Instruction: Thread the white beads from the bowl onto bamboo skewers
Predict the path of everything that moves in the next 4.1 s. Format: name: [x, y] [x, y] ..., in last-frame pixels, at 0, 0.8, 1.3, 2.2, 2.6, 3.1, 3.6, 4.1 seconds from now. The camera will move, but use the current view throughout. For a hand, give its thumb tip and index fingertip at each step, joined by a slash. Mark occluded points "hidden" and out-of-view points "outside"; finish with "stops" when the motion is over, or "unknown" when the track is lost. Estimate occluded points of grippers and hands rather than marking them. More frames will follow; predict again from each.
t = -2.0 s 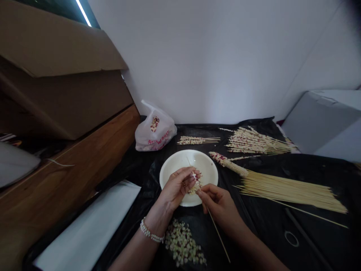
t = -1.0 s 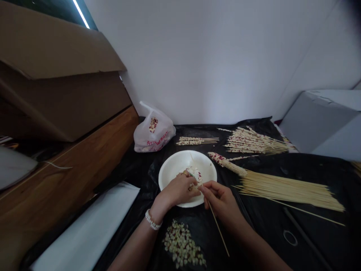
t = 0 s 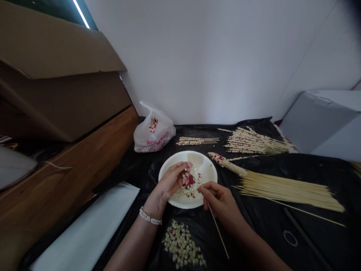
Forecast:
bamboo skewer: [210, 207] [205, 214] [205, 213] stops
left hand: [189, 165]/[191, 166] [178, 162]/[177, 160] [180, 163]/[179, 160] [184, 163]/[182, 160] [178, 159]/[180, 159] [180, 162]/[178, 161] stops
right hand: [198, 187]/[199, 195] [193, 195]/[193, 204] [192, 195]/[194, 203] [192, 196]/[192, 203] [192, 196]/[193, 203] [190, 198]/[193, 206] stops

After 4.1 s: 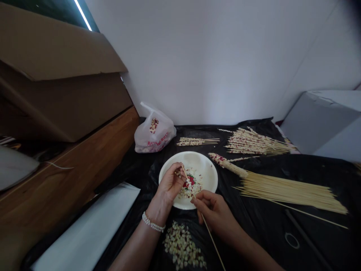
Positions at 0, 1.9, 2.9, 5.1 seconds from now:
bamboo skewer: [202, 215] hidden [197, 200] hidden
black smartphone: [319, 233] [319, 233] [330, 238] [349, 256]
right hand: [190, 199]/[193, 207] [327, 255]/[359, 249] [320, 246]/[355, 238] outside/[359, 257]

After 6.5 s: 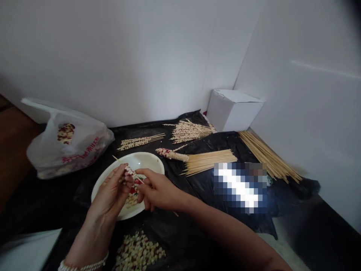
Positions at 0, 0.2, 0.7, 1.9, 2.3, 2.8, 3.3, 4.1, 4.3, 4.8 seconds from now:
bamboo skewer: [144, 185] [134, 181] [140, 176] [149, 175] [150, 176] [151, 175] [151, 175] [153, 175] [159, 181] [169, 192]
left hand: [125, 168]/[126, 166] [119, 169]/[120, 167] [125, 176]/[126, 166] [137, 168]/[142, 164] [139, 168]/[143, 165] [140, 169]/[144, 164] [139, 168]/[144, 165] [141, 167]/[146, 163] [147, 168]/[153, 165] [160, 171]/[166, 172]
right hand: [137, 187]/[132, 176] [138, 186]/[130, 186] [141, 179]/[137, 185] [263, 209]/[270, 195] [246, 207]/[254, 191] [243, 206]/[251, 190] [242, 203]/[260, 184] [235, 199]/[256, 179] [226, 192]/[233, 175] [169, 195]/[161, 182]

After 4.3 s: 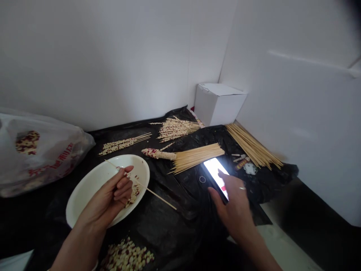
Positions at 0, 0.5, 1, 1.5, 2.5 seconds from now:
bamboo skewer: [140, 184] [149, 195] [151, 189] [148, 191] [141, 203]
left hand: [126, 172]/[131, 169] [138, 175]/[146, 175] [140, 176]/[147, 170] [125, 171]/[129, 171] [115, 171]/[115, 167]
right hand: [210, 187]/[216, 170] [149, 199]/[141, 186] [152, 194]/[141, 188] [149, 196]/[140, 191] [144, 209]/[134, 206]

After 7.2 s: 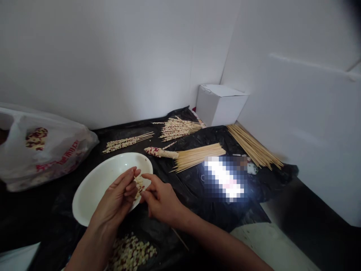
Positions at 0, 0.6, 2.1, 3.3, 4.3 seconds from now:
bamboo skewer: [156, 209] [147, 197] [148, 202] [147, 204] [140, 199]
left hand: [134, 173]/[136, 169] [116, 171]/[119, 165] [115, 171]/[112, 166] [115, 172]/[114, 170] [108, 172]/[109, 171]
right hand: [142, 195]/[140, 178] [124, 181]/[116, 179] [124, 186]/[116, 179] [124, 190]/[126, 165] [123, 190]/[123, 199]

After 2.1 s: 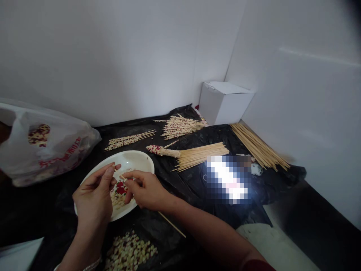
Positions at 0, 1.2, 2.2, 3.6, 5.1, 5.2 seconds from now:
bamboo skewer: [149, 202] [147, 204] [141, 198] [133, 197] [138, 205] [137, 205]
left hand: [115, 169]/[113, 164] [115, 170]/[115, 168] [109, 171]/[110, 169] [104, 175]/[105, 167] [96, 178]/[93, 170] [96, 178]/[93, 170]
right hand: [124, 185]/[116, 178] [124, 189]/[127, 164] [123, 189]/[123, 198] [121, 198]/[121, 207] stops

